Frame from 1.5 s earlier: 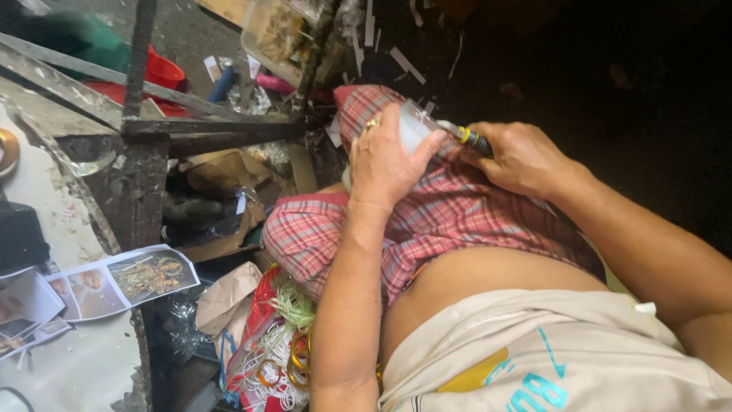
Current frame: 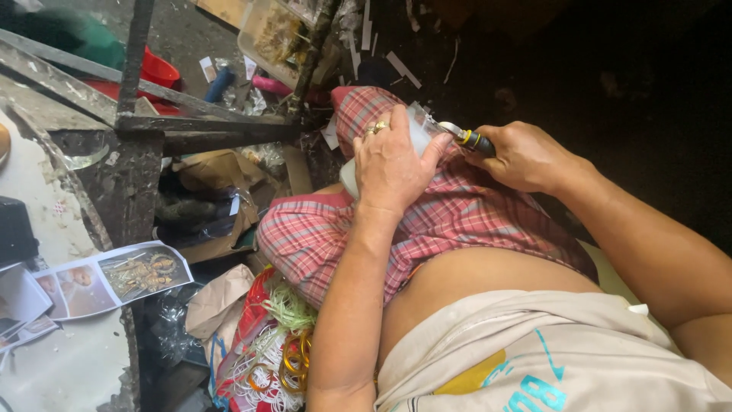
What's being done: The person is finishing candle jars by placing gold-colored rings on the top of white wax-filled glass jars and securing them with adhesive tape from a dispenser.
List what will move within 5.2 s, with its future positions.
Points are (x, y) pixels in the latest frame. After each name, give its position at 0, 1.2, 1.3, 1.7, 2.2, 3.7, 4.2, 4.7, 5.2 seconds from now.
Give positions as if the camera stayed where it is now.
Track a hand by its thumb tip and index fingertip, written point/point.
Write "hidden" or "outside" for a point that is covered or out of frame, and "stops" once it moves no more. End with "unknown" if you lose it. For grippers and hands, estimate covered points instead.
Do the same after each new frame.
white wax-filled glass candle jar: (403, 140) (398, 131) (399, 130) (384, 130) (402, 197) outside outside hidden hidden
black and yellow pliers: (470, 140) (461, 133) (461, 131) (451, 114) (519, 106) outside outside hidden hidden
tied bunch of gold rings: (295, 362) (295, 362) (295, 362) (295, 362) (295, 362) (295, 362) (295, 362) (295, 362) (346, 363)
left hand: (449, 138)/(404, 118) (437, 132)/(398, 119) (437, 132)/(398, 119) (426, 128)/(383, 120) (438, 193)/(386, 162) outside outside outside outside
right hand: (468, 158)/(476, 151) (454, 153)/(452, 129) (456, 153)/(453, 126) (462, 140)/(459, 122) (504, 73)/(496, 93) outside outside (310, 339)/(319, 334) (307, 366)/(287, 362)

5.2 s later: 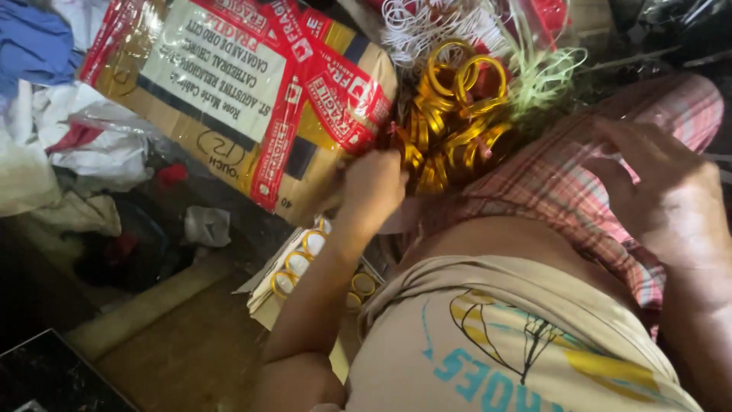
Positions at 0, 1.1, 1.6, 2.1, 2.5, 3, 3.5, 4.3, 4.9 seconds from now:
gold ring: hidden hidden hidden hidden hidden (492, 118) (490, 173) (481, 179) hidden
tied bunch of gold rings: (446, 120) (457, 120) (439, 119) (445, 129) (447, 122) (442, 118) (449, 131) (471, 144) (438, 136)
left hand: (405, 170)/(393, 174) (436, 196)/(433, 189) (414, 189)/(398, 184) (410, 197)/(394, 175) (463, 171)/(457, 171) (448, 151)/(448, 137) (498, 198)/(492, 189) (494, 218)/(487, 213) (406, 171)/(397, 170)
right hand: (579, 159)/(594, 124) (451, 205)/(436, 187) (465, 165)/(451, 144) (508, 99)/(514, 95) (495, 121)/(489, 85) (508, 111)/(513, 102) (498, 162)/(483, 141) (495, 207)/(473, 184) unknown

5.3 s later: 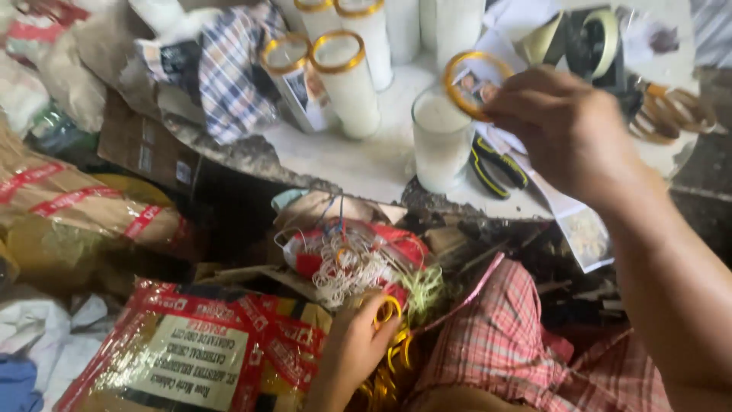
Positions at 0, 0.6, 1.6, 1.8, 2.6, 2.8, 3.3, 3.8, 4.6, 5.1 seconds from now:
white wax-filled glass candle jar: (441, 140) (441, 140) (441, 140) (441, 140) (395, 191) (399, 201) (392, 190) (394, 188) (392, 198) (390, 192)
gold ring: (478, 85) (443, 116) (451, 123) (545, 43) (486, 132) (409, 192) (464, 137) (462, 134) (423, 180) (402, 197)
left hand: (402, 317)/(385, 315) (453, 150)/(423, 95) (463, 171)/(424, 86) (469, 168)/(414, 75) (394, 239)/(344, 189) (397, 237)/(346, 187) (397, 230)/(341, 180) (396, 233)/(340, 196) (399, 232)/(347, 203) (384, 224)/(362, 219)
right hand: (488, 122)/(493, 101) (459, 142)/(444, 131) (463, 147)/(458, 134) (521, 109)/(523, 111) (470, 171)/(453, 174) (437, 204)/(422, 192) (445, 177)/(452, 182) (465, 185)/(468, 166) (424, 226)/(422, 238) (410, 213)/(403, 214)

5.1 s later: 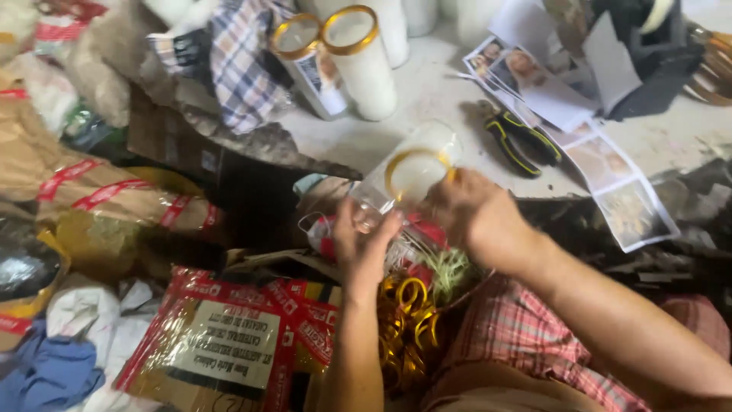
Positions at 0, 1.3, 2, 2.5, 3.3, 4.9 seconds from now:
white wax-filled glass candle jar: (406, 172) (480, 119) stops
gold ring: (419, 176) (468, 81) (476, 87) (481, 89) (481, 86) (492, 85)
left hand: (400, 206)/(377, 201) (492, 126)/(447, 58) (479, 132)/(470, 53) (490, 128)/(437, 64) (487, 128)/(454, 58) (650, 52)/(692, 70)
right hand: (428, 192)/(420, 194) (473, 100)/(472, 99) (492, 113)/(492, 91) (499, 108)/(508, 61) (500, 106)/(520, 59) outside

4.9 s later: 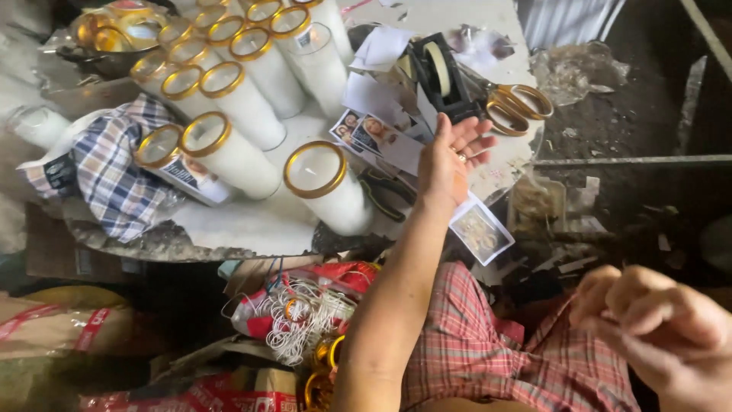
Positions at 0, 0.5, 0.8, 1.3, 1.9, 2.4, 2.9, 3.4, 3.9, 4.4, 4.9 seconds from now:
white wax-filled glass candle jar: (329, 191) (329, 191) (329, 191) (329, 191) (329, 191) (329, 191) (329, 191) (329, 191) (329, 191) (329, 188) (311, 203)
gold ring: (315, 169) (315, 169) (315, 169) (315, 169) (315, 169) (315, 169) (315, 169) (315, 169) (315, 169) (315, 171) (296, 184)
strip of clear tape: hidden hidden hidden hidden hidden (438, 199) (493, 193) (479, 155) (462, 187) (428, 121) hidden
left hand: (443, 115)/(479, 121) (477, 106)/(483, 113) (468, 108)/(472, 115) (488, 145)/(495, 150) (486, 168)/(483, 168) (448, 216)/(437, 192) (257, 230)/(250, 219) (281, 177)/(289, 179) (344, 195)/(280, 154) (348, 184)/(287, 151) (313, 236)/(241, 164)

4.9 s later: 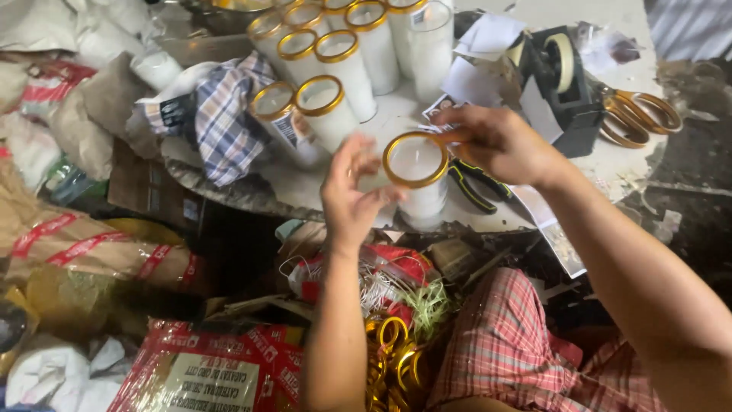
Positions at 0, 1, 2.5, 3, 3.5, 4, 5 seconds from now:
white wax-filled glass candle jar: (419, 181) (416, 165) (423, 175) stops
gold ring: (415, 159) (412, 142) (419, 156) (420, 151) stops
left hand: (420, 214)/(360, 130) (430, 195)/(389, 133) (453, 184)/(391, 129) (445, 180)/(393, 129) (544, 203)/(490, 164) (601, 143)/(601, 139) (578, 124)/(606, 131)
right hand: (451, 151)/(425, 118) (435, 164)/(425, 155) (439, 177)/(434, 126) (447, 174)/(434, 127) (604, 101)/(607, 105) (662, 101)/(670, 75) outside

